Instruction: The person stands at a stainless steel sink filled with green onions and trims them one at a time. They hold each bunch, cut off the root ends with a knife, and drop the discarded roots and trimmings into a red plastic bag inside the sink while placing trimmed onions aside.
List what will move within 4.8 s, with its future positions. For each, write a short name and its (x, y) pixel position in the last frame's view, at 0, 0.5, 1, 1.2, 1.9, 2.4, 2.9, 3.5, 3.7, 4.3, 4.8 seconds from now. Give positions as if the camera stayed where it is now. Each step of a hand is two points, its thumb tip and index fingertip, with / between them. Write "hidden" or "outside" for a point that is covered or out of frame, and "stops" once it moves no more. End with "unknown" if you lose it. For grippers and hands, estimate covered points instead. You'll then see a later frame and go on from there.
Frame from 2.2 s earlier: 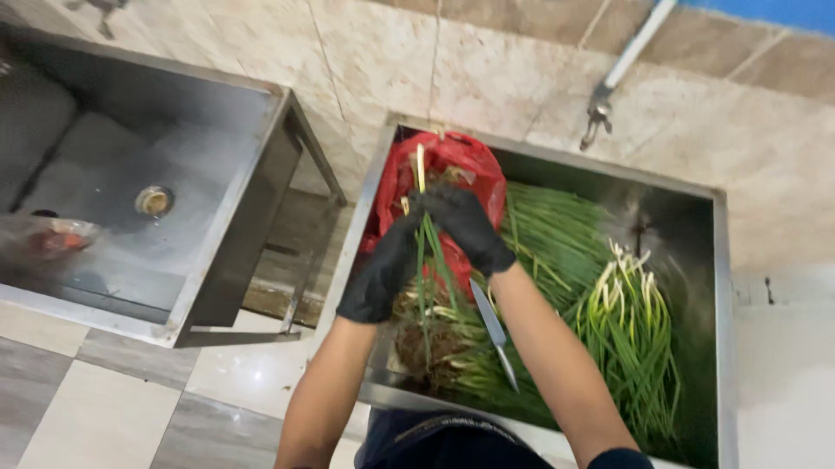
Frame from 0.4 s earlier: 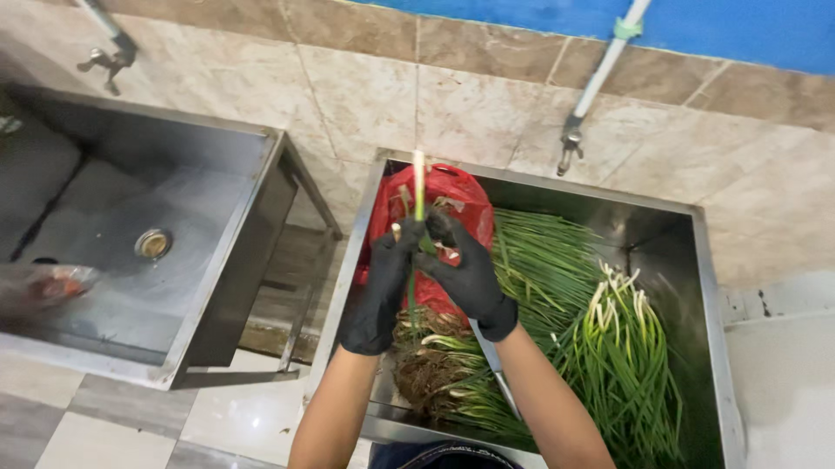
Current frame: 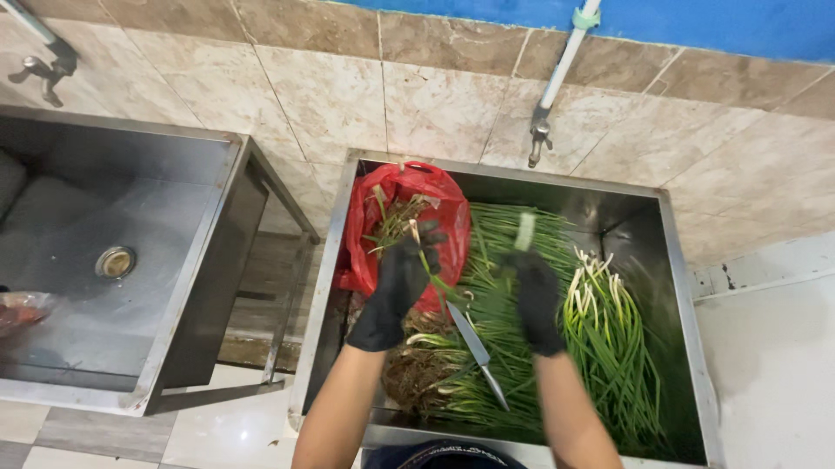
steel kitchen knife: (476, 349) (476, 349) (476, 349) (476, 349) (476, 349) (476, 349) (476, 349) (491, 342) (517, 333) (381, 294) (371, 289)
single green onion: (433, 276) (443, 275) (428, 259) (429, 256) (375, 290) (407, 299) hidden hidden hidden hidden hidden
small bunch of green onions: hidden hidden hidden hidden hidden hidden (452, 361) (441, 336) (395, 322) (406, 293) (404, 302)
left hand: (424, 244)/(439, 224) (430, 250)/(443, 242) (428, 275)/(434, 258) (429, 280)/(427, 261) (374, 305)/(376, 303) (408, 303)/(410, 290) (430, 349)/(424, 343) (411, 328)/(407, 318) (393, 320)/(381, 294) (403, 303)/(407, 285) (403, 316)/(402, 304)
right hand: (520, 263)/(508, 257) (451, 300)/(454, 284) (440, 277)/(452, 256) (431, 268)/(431, 265) (445, 173)/(434, 179) (414, 328)/(402, 328) (521, 373)/(528, 355) (495, 357)/(502, 346) (511, 349)/(511, 351) (416, 319)/(436, 315) (406, 317)/(431, 319)

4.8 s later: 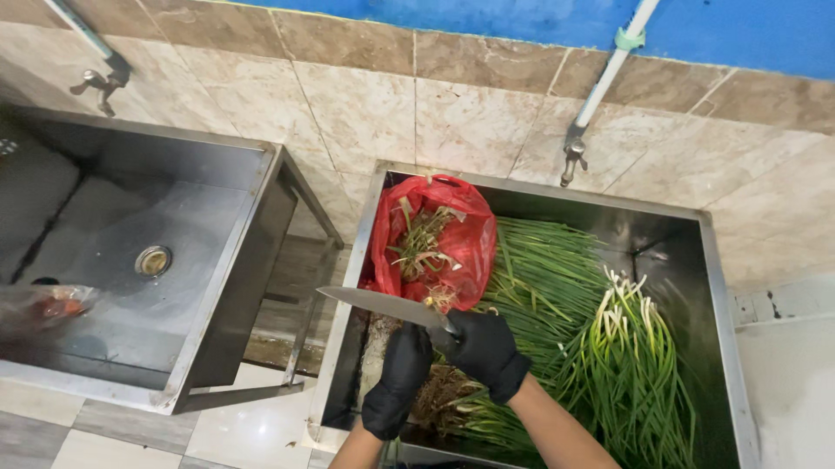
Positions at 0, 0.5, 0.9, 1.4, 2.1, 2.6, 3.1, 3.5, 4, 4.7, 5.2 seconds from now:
steel kitchen knife: (398, 309) (463, 298) (461, 346) (464, 374) stops
small bunch of green onions: (428, 317) (405, 331) (418, 337) (408, 353) (411, 322) (429, 306) (428, 305) (424, 300) (409, 308) (419, 311) (408, 303)
left hand: (426, 331)/(425, 318) (410, 312)/(417, 317) (427, 324)/(439, 327) (427, 337)/(431, 331) (399, 276)/(414, 271) (423, 266)/(438, 267) (435, 276)/(439, 274) (417, 276)/(419, 268) (414, 298)/(419, 303) (426, 307)/(429, 295) (417, 295)/(416, 294)
right hand: (430, 334)/(455, 337) (479, 318)/(490, 328) (468, 343)/(481, 337) (450, 314)/(453, 317) (417, 323)/(423, 295) (448, 287)/(442, 281) (453, 268)/(448, 273) (459, 263)/(455, 259) (524, 212)/(514, 213) (434, 277)/(431, 287) (447, 265)/(445, 272)

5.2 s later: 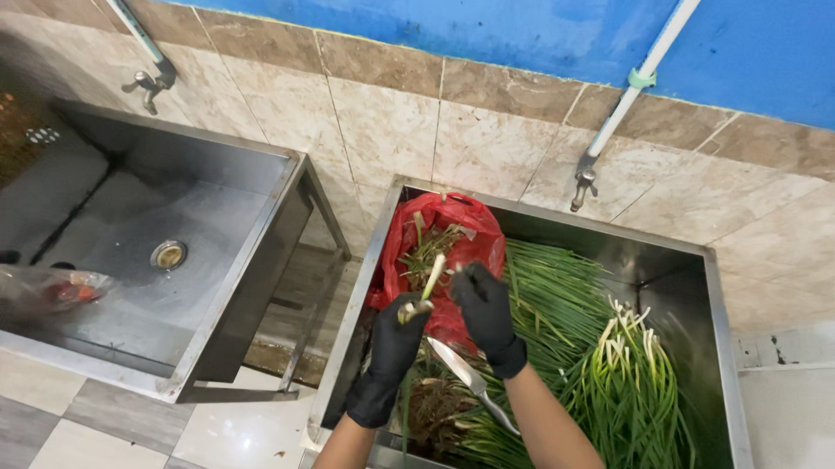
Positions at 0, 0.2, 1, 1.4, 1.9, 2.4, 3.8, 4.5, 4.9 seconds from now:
small bunch of green onions: (417, 313) (417, 328) (415, 262) (395, 292) (450, 315) (419, 288) (441, 287) (422, 317) (423, 304)
left hand: (427, 306)/(426, 306) (413, 304)/(422, 303) (408, 219)/(409, 215) (401, 232)/(409, 228) (452, 271)/(484, 263) (418, 245)/(436, 227) (458, 286)/(461, 279) (432, 301)/(437, 303) (430, 303)/(428, 298)
right hand: (459, 278)/(456, 285) (471, 253)/(468, 259) (465, 272)/(435, 276) (501, 301)/(492, 296) (564, 357)/(556, 343) (483, 273)/(474, 272) (463, 272)/(463, 267) (496, 206)/(489, 210) (443, 282)/(443, 270)

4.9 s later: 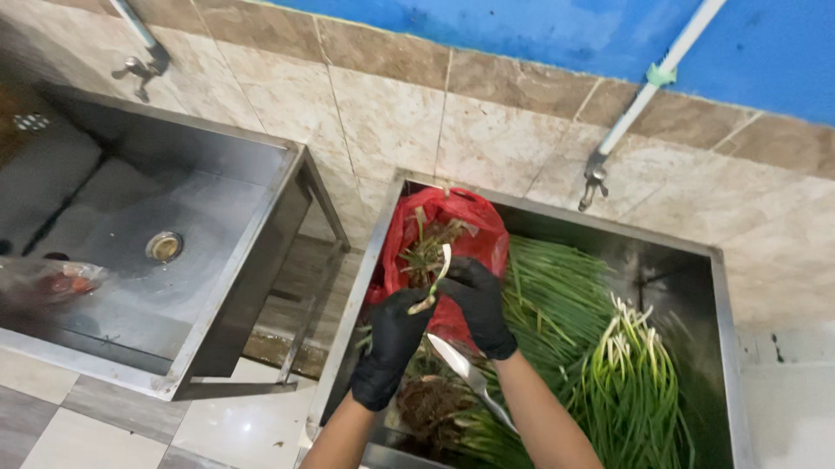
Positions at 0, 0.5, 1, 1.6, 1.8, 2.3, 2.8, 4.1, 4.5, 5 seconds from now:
small bunch of green onions: (425, 302) (431, 299) (439, 327) (450, 328) (443, 311) (442, 304) (428, 288) (350, 275) (365, 274) (367, 286)
left hand: (433, 302)/(430, 297) (442, 299)/(438, 295) (429, 289)/(448, 290) (456, 315)/(470, 311) (439, 294)/(453, 289) (438, 282)/(450, 276) (411, 259)/(428, 250) (329, 266)/(335, 252) (345, 265)/(350, 252) (358, 286)/(361, 270)
right hand: (446, 280)/(446, 268) (464, 265)/(463, 257) (615, 318)/(623, 312) (472, 268)/(472, 269) (480, 282)/(471, 281) (454, 296)/(453, 303) (460, 347)/(449, 347) (426, 248)/(425, 239) (423, 329)/(419, 320) (433, 301)/(435, 295)

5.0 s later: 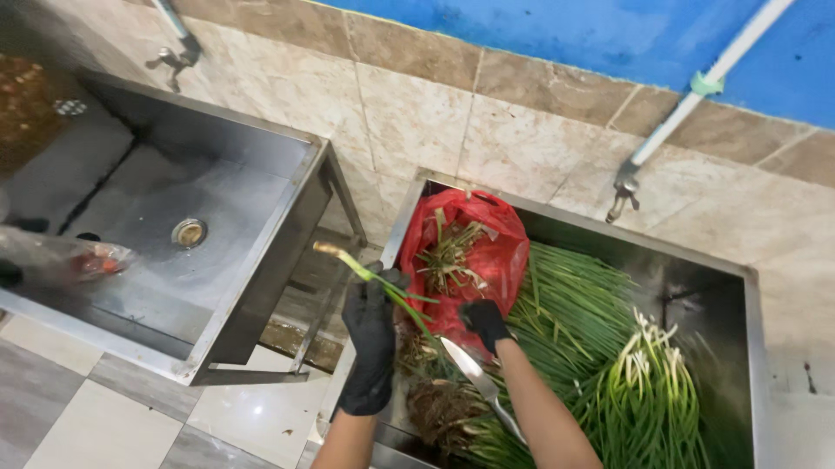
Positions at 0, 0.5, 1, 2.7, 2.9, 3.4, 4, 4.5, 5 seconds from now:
steel kitchen knife: (480, 382) (480, 382) (480, 382) (480, 382) (480, 382) (484, 384) (561, 415) (568, 425) (554, 373)
small bunch of green onions: (385, 285) (417, 283) (440, 288) (429, 327) (512, 361) hidden hidden hidden hidden
small bunch of green onions: hidden hidden hidden hidden hidden hidden hidden (499, 397) (491, 357)
left hand: (377, 285)/(380, 269) (419, 291)/(424, 284) (439, 304)/(446, 298) (419, 322)/(429, 309) (470, 361)/(469, 344) (480, 400)/(472, 388) (480, 375)/(483, 360) (506, 366)/(499, 367) (507, 348)/(502, 337)
right hand: (450, 303)/(452, 297) (453, 249)/(459, 240) (451, 283)/(448, 282) (426, 341)/(416, 310) (511, 391)/(506, 373) (503, 424)/(506, 409) (548, 433)/(554, 441) (558, 450)/(565, 463) (518, 393)/(535, 379)

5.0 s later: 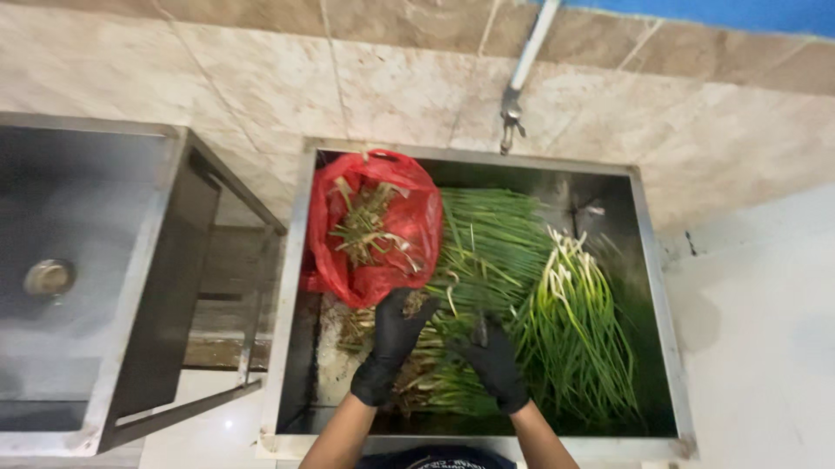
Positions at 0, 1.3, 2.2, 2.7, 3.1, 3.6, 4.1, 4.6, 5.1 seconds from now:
steel kitchen knife: (480, 313) (400, 268) (429, 315) (445, 341) (445, 341) (445, 341) (445, 341) (445, 341) hidden
small bunch of green onions: (420, 315) (333, 332) (379, 320) (396, 287) (390, 292) (351, 281) (348, 293) (356, 290) (360, 296)
left hand: (433, 302)/(426, 293) (358, 293)/(357, 285) (387, 305)/(394, 290) (334, 272)/(344, 257) (396, 281)/(404, 282) (356, 279)/(361, 273) (360, 293)/(358, 269) (359, 280)/(367, 280) (365, 288)/(371, 287)
right hand: (454, 340)/(468, 322) (418, 279)/(433, 299) (386, 290)/(390, 281) (418, 232)/(422, 237) (406, 213)/(403, 230) (374, 202)/(372, 191) (379, 255)/(376, 256) (377, 213)/(380, 196) (362, 259)/(363, 268)

